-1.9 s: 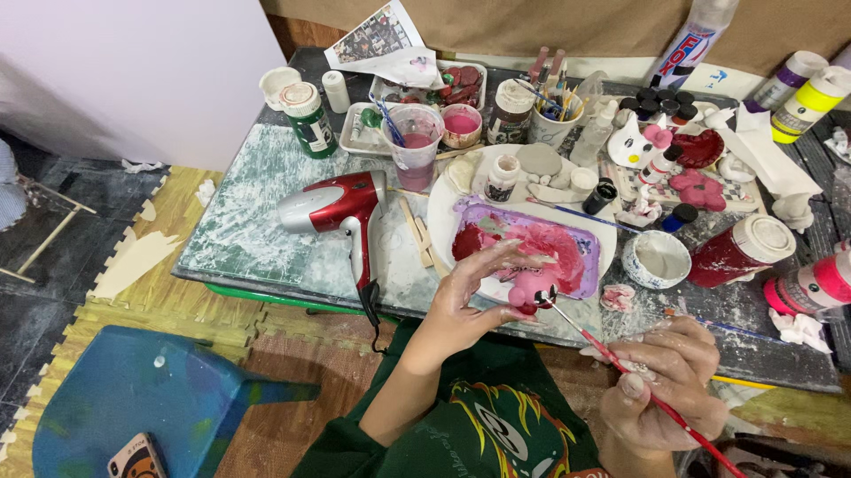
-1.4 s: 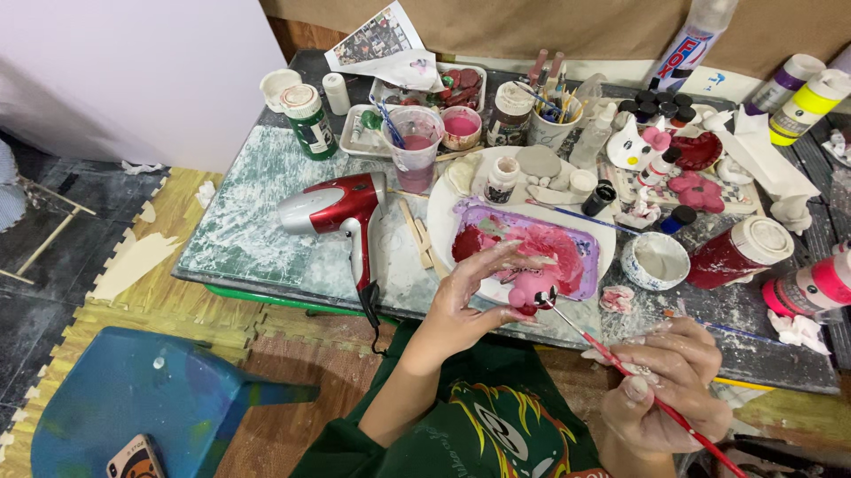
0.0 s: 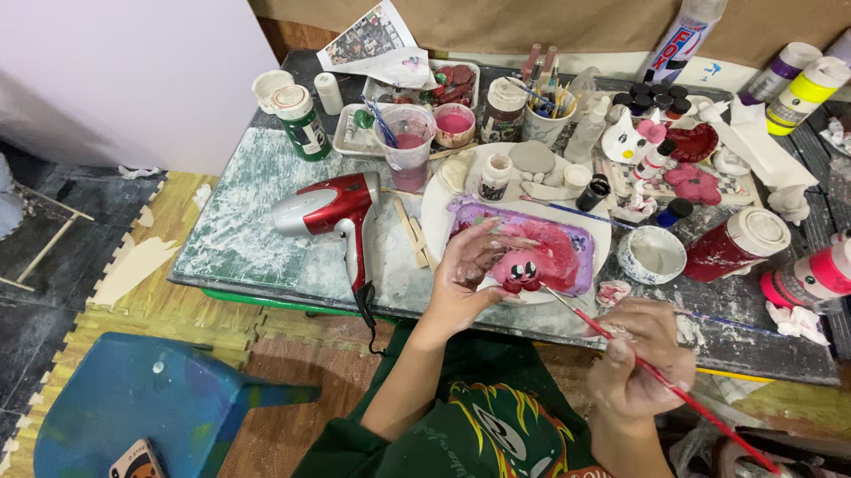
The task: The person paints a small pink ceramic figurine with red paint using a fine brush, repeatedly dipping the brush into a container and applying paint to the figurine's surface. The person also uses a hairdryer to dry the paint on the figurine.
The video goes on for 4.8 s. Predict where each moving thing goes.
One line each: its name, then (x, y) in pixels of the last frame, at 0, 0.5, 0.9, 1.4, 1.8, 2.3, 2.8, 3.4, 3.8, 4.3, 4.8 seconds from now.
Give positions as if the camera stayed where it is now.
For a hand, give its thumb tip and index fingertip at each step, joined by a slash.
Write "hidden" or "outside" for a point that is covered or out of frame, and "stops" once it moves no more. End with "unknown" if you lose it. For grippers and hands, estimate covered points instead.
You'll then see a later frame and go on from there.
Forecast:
small pink figurine: (517, 272) (515, 272) (514, 271) (516, 272) (518, 271) (501, 259) (507, 258) (467, 239) (405, 204) (398, 204) (406, 194)
red fine paintbrush: (649, 370) (628, 375) (618, 375) (611, 378) (611, 378) (720, 337) (678, 333) (646, 293) (445, 100) (416, 92) (414, 100)
left hand: (513, 297)/(493, 221) (510, 300)/(492, 222) (511, 299)/(491, 224) (512, 298)/(491, 224) (513, 299)/(492, 223) (500, 286)/(476, 210) (504, 283)/(490, 218) (470, 261)/(453, 212) (410, 219)/(386, 186) (405, 220)/(384, 189) (411, 209)/(389, 178)
right hand: (615, 337)/(619, 335) (589, 329)/(588, 340) (585, 341)/(591, 345) (570, 334)/(590, 341) (572, 334)/(586, 338) (712, 322)/(707, 332) (665, 322)/(685, 326) (642, 278)/(645, 273) (440, 117)/(448, 112) (414, 103)/(416, 92) (412, 119)/(421, 110)

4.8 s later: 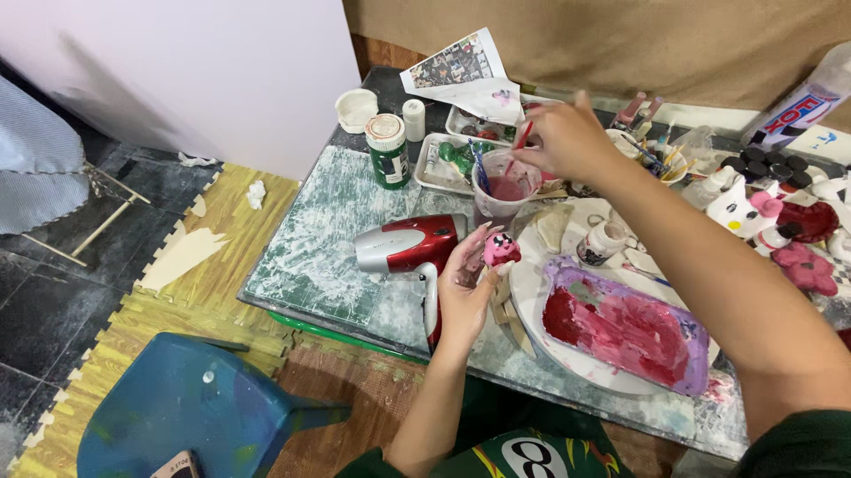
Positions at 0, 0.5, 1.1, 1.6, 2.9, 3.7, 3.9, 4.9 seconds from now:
small pink figurine: (500, 250) (497, 249) (498, 251) (532, 263) (673, 380) (571, 307) (566, 303) (574, 309)
red fine paintbrush: (519, 146) (517, 134) (513, 142) (836, 181) outside outside (808, 408) (785, 381)
left hand: (504, 268)/(483, 228) (501, 268)/(481, 229) (503, 266)/(484, 229) (533, 282)/(521, 241) (659, 404)/(676, 341) (563, 326)/(563, 277) (559, 322)/(555, 276) (570, 328)/(566, 280)
right hand: (513, 166)/(522, 157) (510, 147)/(521, 135) (508, 156)/(520, 147) (844, 190)/(838, 189) outside/(845, 429) (850, 443)/(849, 446) (769, 383)/(778, 383) (749, 360)/(747, 365)

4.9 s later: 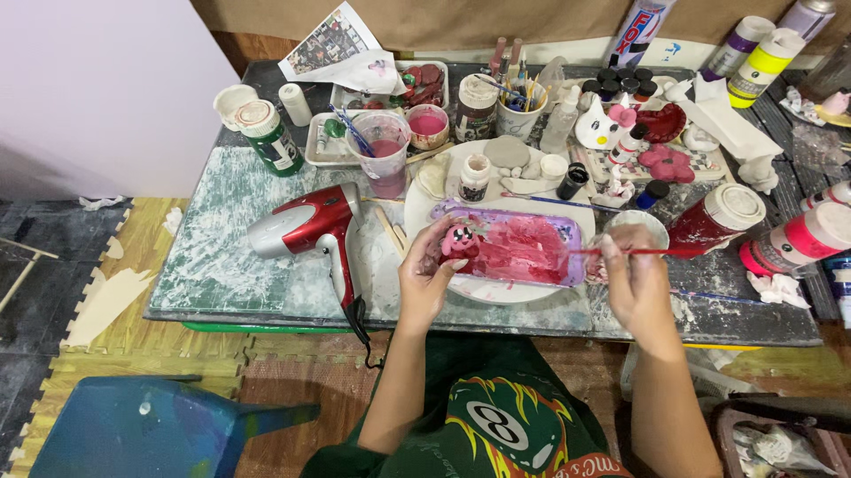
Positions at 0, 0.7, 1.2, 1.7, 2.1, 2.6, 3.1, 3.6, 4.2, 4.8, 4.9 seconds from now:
small pink figurine: (461, 242) (463, 246) (499, 273) (488, 265) (474, 246) (478, 241) (479, 241) (477, 241) (483, 259) (501, 283) (502, 285)
red fine paintbrush: (632, 251) (655, 269) (685, 298) (689, 312) (621, 283) (583, 284) (571, 280) (572, 275) (642, 326) (679, 333) (692, 341)
purple paint palette tray: (511, 246) (511, 246) (511, 246) (511, 246) (516, 249) (522, 255) (522, 256) (518, 258) stops
left hand: (463, 260)/(447, 218) (465, 267)/(450, 223) (497, 297)/(487, 243) (485, 287)/(475, 236) (478, 264)/(464, 223) (479, 260)/(467, 221) (481, 258)/(467, 218) (479, 258)/(465, 218) (483, 282)/(472, 232) (502, 307)/(485, 254) (502, 308)/(486, 255)
right hand: (603, 243)/(605, 247) (632, 255)/(628, 263) (684, 286)/(670, 304) (666, 291)/(671, 301) (587, 272)/(590, 275) (554, 277)/(558, 277) (542, 273)/(548, 272) (542, 269)/(546, 269) (655, 318)/(649, 317) (692, 317)/(672, 328) (685, 326)/(676, 331)

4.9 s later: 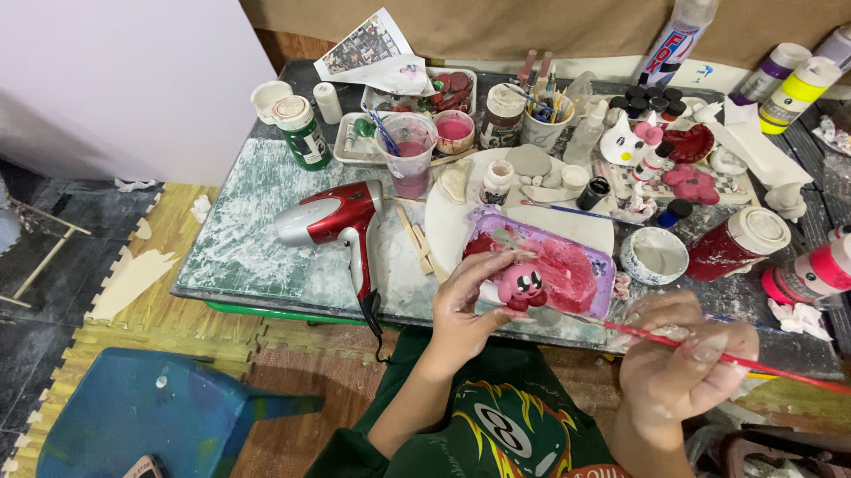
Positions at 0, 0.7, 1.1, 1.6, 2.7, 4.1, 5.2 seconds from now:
red fine paintbrush: (711, 355) (674, 384) (678, 383) (682, 385) (682, 387) (666, 394) (670, 397)
left hand: (520, 311)/(507, 256) (521, 316)/(511, 265) (524, 318)/(512, 264) (524, 320)/(510, 263) (520, 317)/(505, 262) (522, 324)/(511, 274) (521, 322)/(514, 271)
right hand: (706, 339)/(695, 344) (652, 355)/(648, 350) (652, 359)/(646, 350) (660, 363)/(654, 351) (657, 363)/(648, 355) (645, 368)/(649, 360) (647, 373)/(653, 366)

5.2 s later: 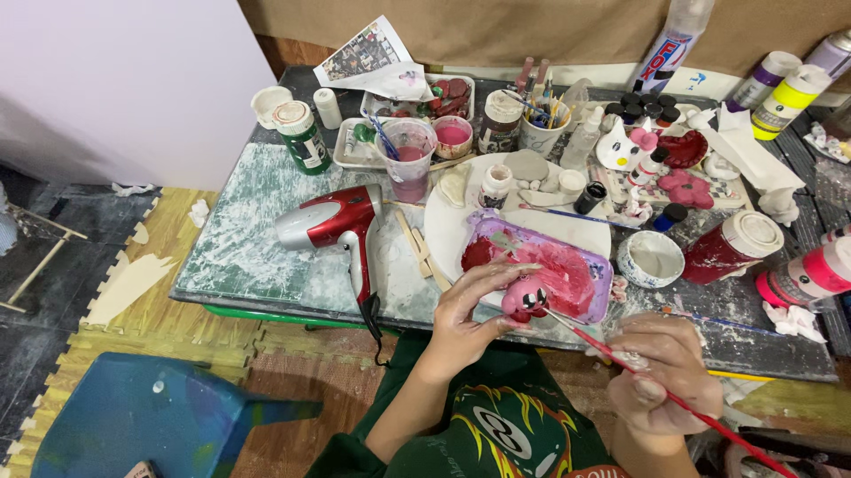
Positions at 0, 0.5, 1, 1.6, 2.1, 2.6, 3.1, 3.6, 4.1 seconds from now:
small pink figurine: (525, 300) (490, 269) (434, 262) (323, 279) (309, 282) (308, 299) (403, 247) (434, 251) (423, 250)
red fine paintbrush: (666, 394) (681, 272) (577, 239) (565, 224) stops
red and silver hairdryer: (336, 219) (336, 219) (336, 219) (334, 217) (343, 215) (337, 140) (635, 175) (549, 206) (519, 213)
left hand: (519, 322)/(512, 272) (488, 289)/(475, 239) (440, 283)/(411, 236) (333, 295)/(284, 271) (316, 295)/(273, 259) (315, 318)/(272, 271) (412, 270)/(377, 218) (441, 272)/(404, 220) (436, 270)/(397, 220)
right hand: (643, 371)/(649, 364) (687, 266)/(676, 268) (605, 230)/(614, 207) (351, 279)/(361, 231) (355, 266)/(391, 216) (375, 220)/(373, 195) (601, 240)/(599, 237) (570, 257)/(603, 237) (554, 265)/(586, 229)

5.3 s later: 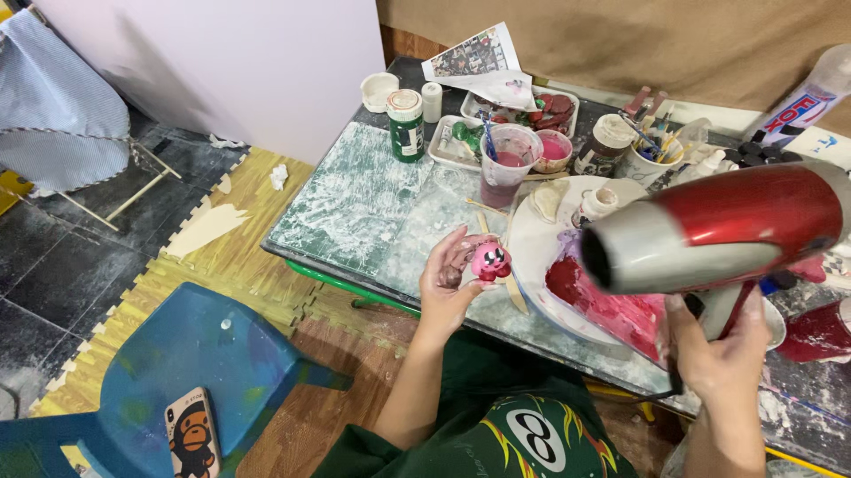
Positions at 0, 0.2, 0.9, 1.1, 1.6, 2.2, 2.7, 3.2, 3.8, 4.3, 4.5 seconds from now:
small pink figurine: (489, 260) (497, 261) (487, 257) (457, 253) (391, 243) (471, 248) (587, 310) (620, 334) (630, 323) (601, 297) (587, 287)
red and silver hairdryer: (718, 234) (692, 239) (613, 215) (616, 178) (431, 201) (433, 209) stops
left hand: (493, 282)/(466, 227) (499, 282)/(471, 229) (493, 279)/(460, 226) (457, 268)/(429, 226) (364, 260)/(394, 227) (442, 257)/(482, 238) (575, 330)/(569, 264) (604, 356)/(602, 277) (623, 358)/(611, 281) (602, 320)/(590, 277) (576, 293)/(587, 271)
right hand: (672, 298)/(699, 282) (668, 295)/(708, 283) (628, 277)/(678, 262) (590, 255)/(635, 233) (437, 250)/(450, 240) (528, 275)/(538, 239) (564, 330)/(609, 277) (592, 348)/(652, 307) (615, 339)/(661, 317) (608, 322)/(632, 296) (595, 331)/(633, 280)

